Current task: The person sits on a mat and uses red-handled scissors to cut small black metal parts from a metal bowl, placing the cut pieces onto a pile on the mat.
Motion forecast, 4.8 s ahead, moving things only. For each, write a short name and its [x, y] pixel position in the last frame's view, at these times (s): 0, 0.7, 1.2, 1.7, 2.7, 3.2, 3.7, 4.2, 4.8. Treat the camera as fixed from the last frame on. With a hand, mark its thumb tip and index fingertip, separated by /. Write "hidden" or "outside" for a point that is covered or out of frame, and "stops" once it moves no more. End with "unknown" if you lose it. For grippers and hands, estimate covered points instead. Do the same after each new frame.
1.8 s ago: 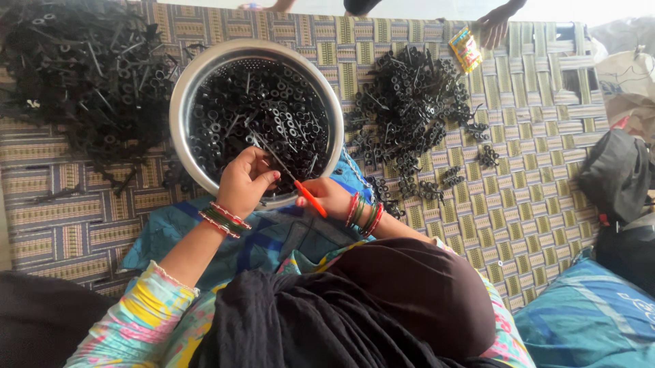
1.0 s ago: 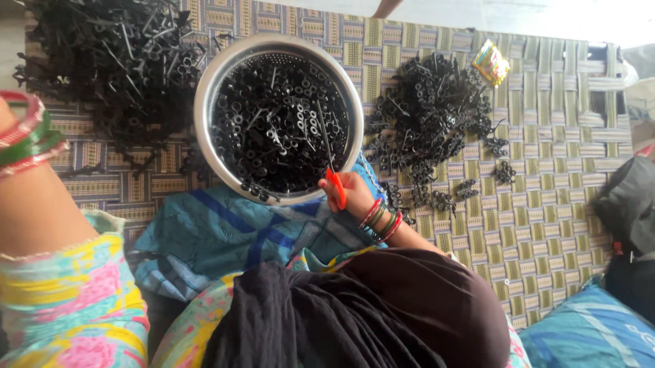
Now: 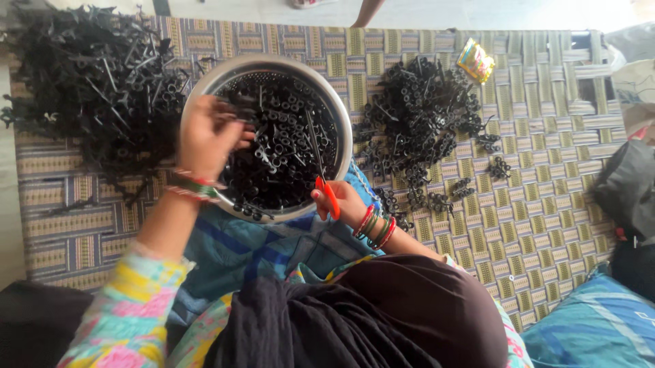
red-handled scissors: [322, 177] [308, 172] [307, 190] [307, 192] [309, 194] [306, 194] [308, 194] [321, 183] [329, 169]
small black ring strip: [235, 110] [200, 155] [270, 164] [276, 173] [278, 169] [286, 181] [284, 188] hidden hidden
left hand: [235, 119]/[229, 100] [213, 162]/[212, 153] [286, 174]/[280, 166] [291, 184]/[287, 174] [281, 172]/[277, 168] [287, 185]/[282, 182] [289, 194]/[286, 190] [166, 162]/[158, 152] [187, 178]/[178, 172]
right hand: [315, 191]/[320, 203] [304, 194]/[307, 198] [302, 210]/[317, 201] [303, 214]/[317, 203] [304, 217]/[318, 207] [309, 215]/[314, 219] [308, 210]/[315, 218] [316, 195]/[324, 211] [318, 190]/[319, 193]

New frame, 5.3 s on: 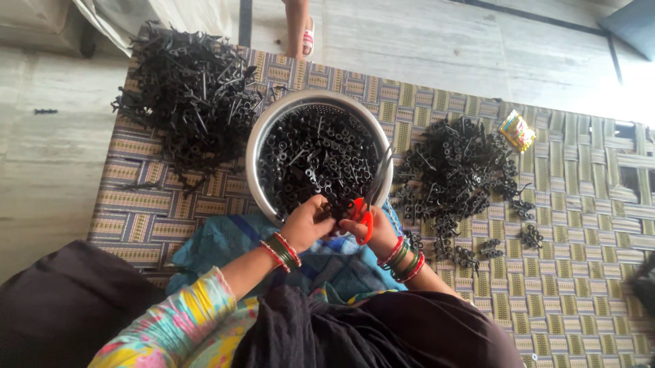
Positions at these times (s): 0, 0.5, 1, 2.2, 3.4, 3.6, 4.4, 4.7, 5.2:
red-handled scissors: [369, 200] [361, 204] [344, 213] [348, 209] [337, 221] [340, 220] [353, 210] [351, 212] [345, 194]
small black ring strip: [332, 211] [339, 210] [323, 187] [318, 192] [312, 191] [322, 201] hidden hidden hidden
left hand: [335, 223]/[331, 215] [334, 218]/[331, 209] [333, 196]/[324, 191] [327, 203]/[330, 199] [322, 202]/[318, 196] [326, 211]/[325, 203] [246, 142]/[253, 126] [283, 180]/[272, 160] [330, 210]/[339, 195]
right hand: [343, 225]/[346, 227] [344, 226]/[347, 219] [337, 233]/[351, 225] [342, 229]/[355, 238] [332, 244]/[350, 242] [336, 242]/[344, 244] [343, 223]/[352, 240] [342, 226]/[352, 242] [332, 211]/[328, 205]

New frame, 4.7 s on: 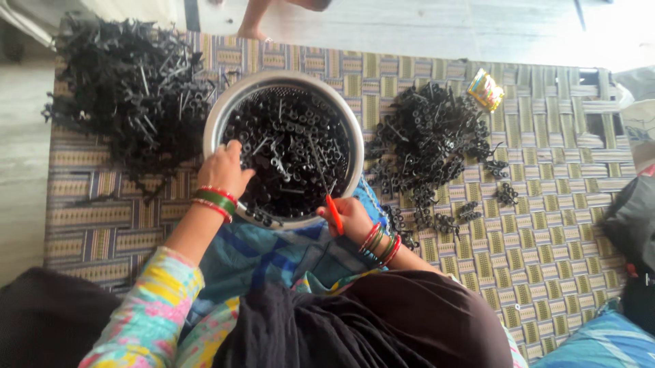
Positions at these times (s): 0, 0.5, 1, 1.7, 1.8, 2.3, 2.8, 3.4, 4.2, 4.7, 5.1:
red-handled scissors: [327, 194] [318, 177] [327, 174] [316, 181] [320, 178] [300, 195] [297, 200] [312, 200] [312, 204] stops
small black ring strip: hidden [308, 187] [306, 186] [294, 203] [290, 197] [265, 175] [262, 179] [286, 191] [280, 168] [283, 183] [292, 195]
left hand: [252, 171]/[236, 151] [303, 196]/[310, 179] [308, 198]/[311, 186] [289, 213]/[295, 193] [289, 207]/[291, 191] [280, 186]/[274, 175] [277, 188]/[269, 172] [298, 201]/[295, 185] [283, 174]/[281, 166] [289, 185]/[286, 179] [296, 194]/[291, 190]
right hand: [320, 209]/[332, 224] [306, 197]/[301, 190] [307, 195]/[304, 194] [307, 210]/[307, 202] [305, 207]/[313, 203] [307, 215]/[311, 201] [304, 216]/[305, 205] [306, 222]/[323, 214] [308, 228]/[323, 219] [307, 230]/[323, 226] [309, 225]/[322, 228]

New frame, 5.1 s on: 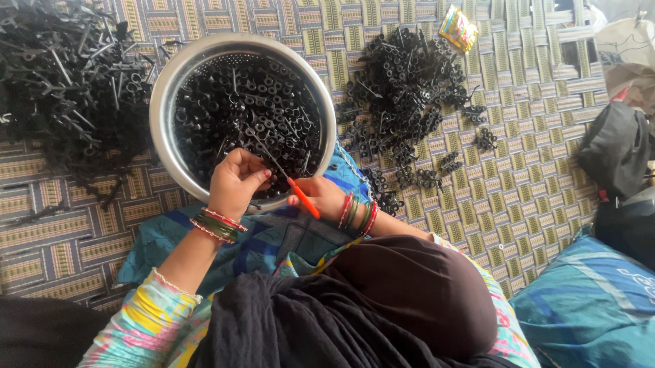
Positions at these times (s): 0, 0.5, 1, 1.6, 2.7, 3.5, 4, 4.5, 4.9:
red-handled scissors: [288, 179] [291, 175] [296, 167] [289, 163] [273, 178] [272, 180] [277, 172] [275, 183] [275, 180]
small black ring strip: hidden hidden [232, 113] [208, 109] [232, 160] [239, 167] [238, 178] [237, 156] [242, 163]
left hand: [267, 170]/[261, 167] [261, 175]/[258, 169] [228, 121]/[235, 99] [198, 115]/[205, 107] [251, 170]/[244, 157] [257, 179]/[252, 164] [243, 171]/[245, 164] [244, 161]/[239, 156] [251, 164]/[246, 157]
right hand: [286, 201]/[301, 201] [288, 197]/[302, 200] [291, 182]/[301, 194] [283, 183]/[290, 198] [278, 205]/[282, 181] [277, 199]/[287, 193] [276, 198]/[293, 199] [276, 208]/[288, 197] [279, 202]/[287, 191]

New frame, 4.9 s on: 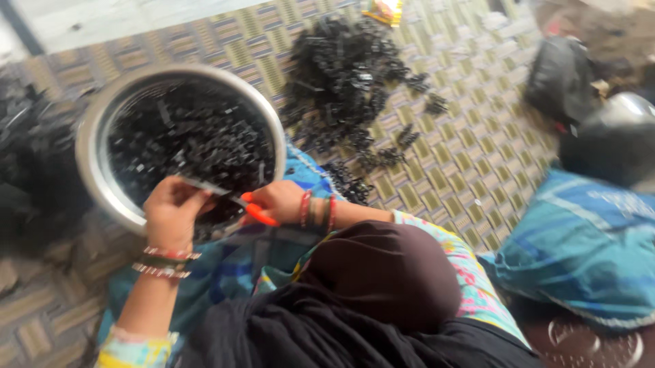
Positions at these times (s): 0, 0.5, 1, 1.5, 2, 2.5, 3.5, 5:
red-handled scissors: [235, 199] [247, 195] [258, 173] [262, 167] [256, 169] [247, 174] [233, 192] [220, 240]
small black ring strip: [194, 192] [212, 189] hidden hidden hidden hidden hidden hidden
small black ring strip: hidden hidden hidden hidden [197, 173] [172, 169] [193, 186] [191, 184]
left hand: [205, 191]/[197, 186] [225, 194]/[215, 184] [75, 157]/[82, 154] [222, 174]/[210, 161] [204, 174]/[204, 166] [179, 182]/[165, 161] [209, 191]/[198, 180] [201, 189]/[197, 184]
right hand: [245, 220]/[251, 207] [250, 219]/[269, 210] [254, 190]/[267, 201] [257, 183]/[269, 196] [251, 187]/[261, 198] [243, 197]/[259, 204] [246, 215]/[247, 194] [247, 235]/[233, 217]

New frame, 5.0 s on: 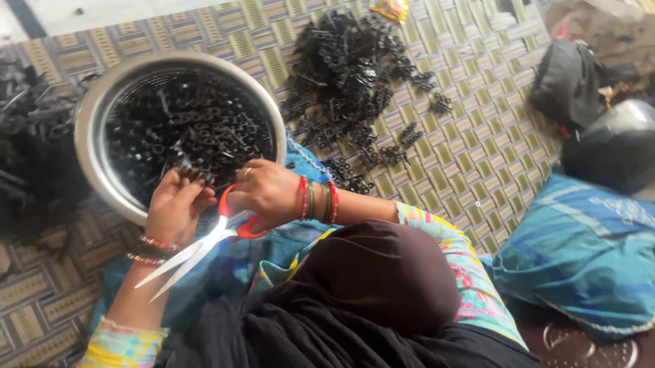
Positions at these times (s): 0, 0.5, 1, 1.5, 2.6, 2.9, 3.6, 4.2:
red-handled scissors: [218, 232] [251, 170] [245, 189] [236, 192] [261, 169] [265, 166] [243, 176] [244, 180]
small black ring strip: hidden hidden hidden hidden hidden [174, 160] [183, 161] [194, 169]
left hand: [200, 180]/[196, 175] [197, 170]/[191, 166] [209, 173]/[202, 174] [203, 177]/[192, 171] [112, 160]/[87, 146] [189, 165]/[170, 156] [204, 168]/[194, 157] [217, 176]/[206, 167]
right hand: [245, 228]/[232, 210] [254, 191]/[264, 198] [252, 213]/[261, 200] [244, 216]/[263, 210] [263, 181]/[279, 200] [267, 180]/[281, 199] [250, 202]/[265, 184] [250, 207]/[264, 189]

